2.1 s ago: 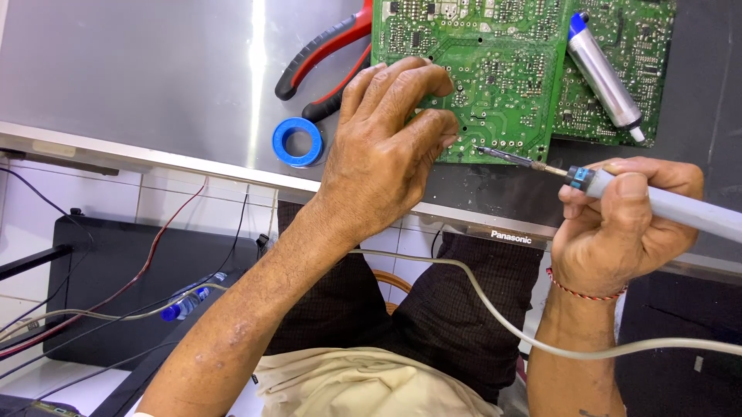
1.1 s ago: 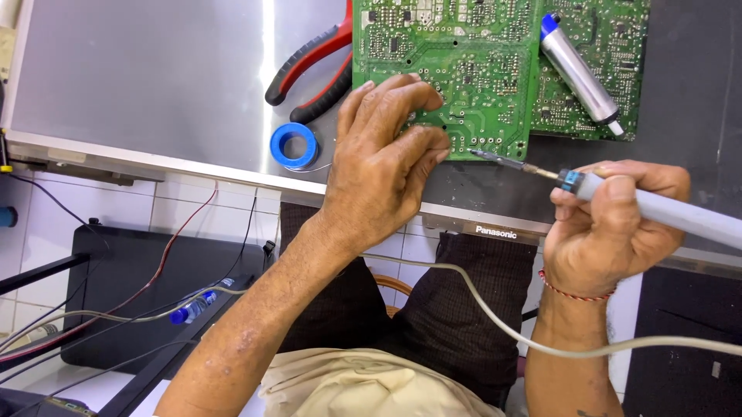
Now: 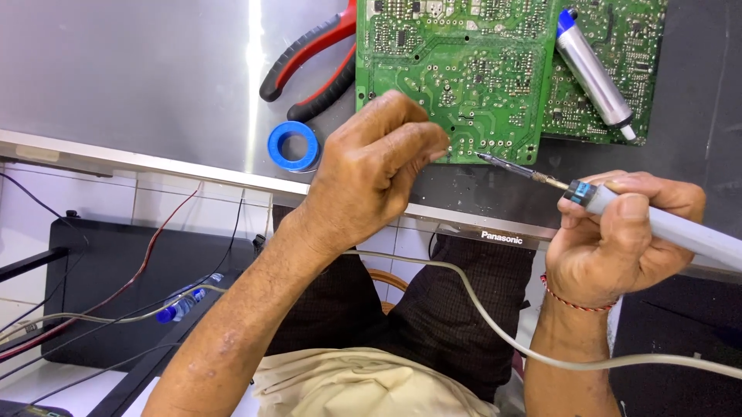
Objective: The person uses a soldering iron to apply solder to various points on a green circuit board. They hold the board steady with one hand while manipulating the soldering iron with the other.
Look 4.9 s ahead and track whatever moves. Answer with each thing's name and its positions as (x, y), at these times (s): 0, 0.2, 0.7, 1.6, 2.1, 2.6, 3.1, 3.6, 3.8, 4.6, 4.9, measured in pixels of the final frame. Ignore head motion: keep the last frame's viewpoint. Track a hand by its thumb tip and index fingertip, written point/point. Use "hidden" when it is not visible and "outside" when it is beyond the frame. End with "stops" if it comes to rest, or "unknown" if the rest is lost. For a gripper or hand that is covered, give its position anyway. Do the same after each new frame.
left hand: (430, 135)/(439, 144) (437, 131)/(435, 138) (433, 130)/(436, 144) (431, 135)/(441, 145) (432, 132)/(440, 145) (435, 135)/(441, 146) (429, 127)/(438, 136) (444, 125)/(439, 129) (447, 123)/(444, 129) stops
right hand: (630, 196)/(625, 196) (626, 196)/(624, 192) (623, 190)/(623, 187) (621, 194)/(619, 194) (620, 193)/(621, 193) (620, 196)/(621, 195) (636, 196)/(630, 195) (636, 185)/(630, 189) (632, 187)/(628, 188) (622, 181)/(622, 179) (625, 180)/(620, 182)

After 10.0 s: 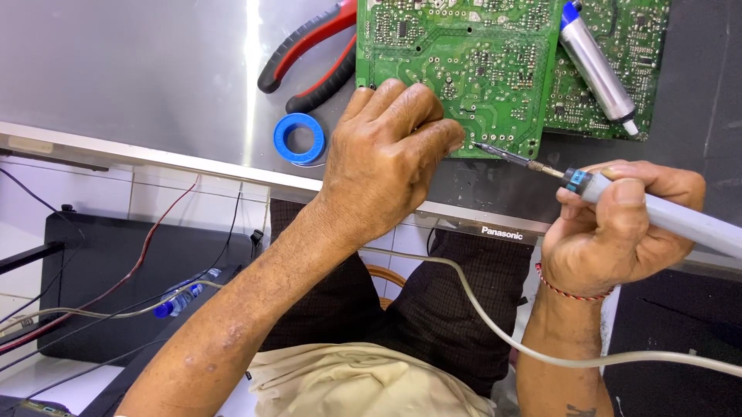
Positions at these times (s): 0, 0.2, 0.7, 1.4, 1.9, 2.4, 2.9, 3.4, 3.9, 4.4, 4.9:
grey soldering iron: (650, 210) (653, 208) (652, 207) (684, 215) (676, 213) (679, 216) (676, 213) (670, 211) stops
thin solder wire: (466, 142) (463, 139) (466, 140) (452, 121) (467, 109) (467, 109) (475, 123) (477, 129) stops
left hand: (440, 122)/(453, 134) (436, 118)/(450, 133) (440, 124)/(451, 135) (440, 124)/(440, 126) (455, 96)/(458, 98) (467, 118)/(459, 103) (478, 119)/(462, 114) stops
right hand: (627, 180)/(622, 181) (632, 181)/(623, 180) (629, 177)/(625, 177) (666, 182)/(650, 181) (659, 183)/(645, 181) (660, 186)/(648, 185) (656, 182)/(645, 184) (652, 179)/(639, 182) (645, 177)/(635, 179) stops

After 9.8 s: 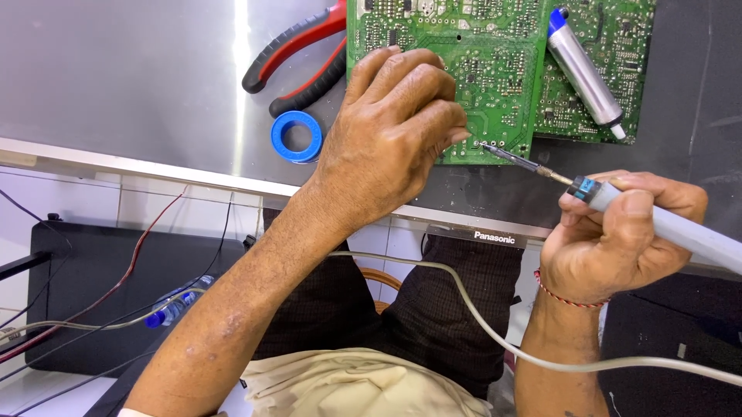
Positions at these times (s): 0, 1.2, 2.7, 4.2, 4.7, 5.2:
grey soldering iron: (657, 220) (665, 247) (667, 216) (632, 250) stops
thin solder wire: (471, 136) (464, 158) (421, 202) (458, 164) stops
left hand: (474, 124)/(456, 119) (455, 160)/(447, 148) (403, 208)/(409, 198) (444, 169)/(445, 166) stops
right hand: (634, 189)/(628, 193) (647, 217)/(639, 215) (638, 206)/(617, 182) (600, 223)/(595, 218) (588, 218)/(584, 214) (587, 220)/(584, 213)

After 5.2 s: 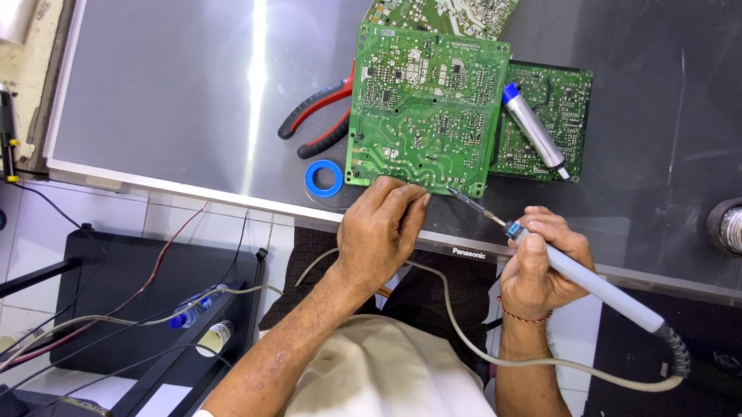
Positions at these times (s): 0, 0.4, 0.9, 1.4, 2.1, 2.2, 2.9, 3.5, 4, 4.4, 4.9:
grey soldering iron: (560, 262) (561, 262) (561, 261) (562, 261) (572, 262) (578, 258) (573, 255) (565, 255) stops
right hand: (531, 237)/(532, 232) (533, 237)/(533, 232) (533, 238)/(534, 232) (536, 238)/(535, 233) (545, 237)/(542, 232) (553, 234)/(548, 229) (545, 230)/(542, 226) (534, 227)/(536, 225) (535, 228)/(536, 224) (533, 228)/(535, 224) (529, 224)/(533, 222)

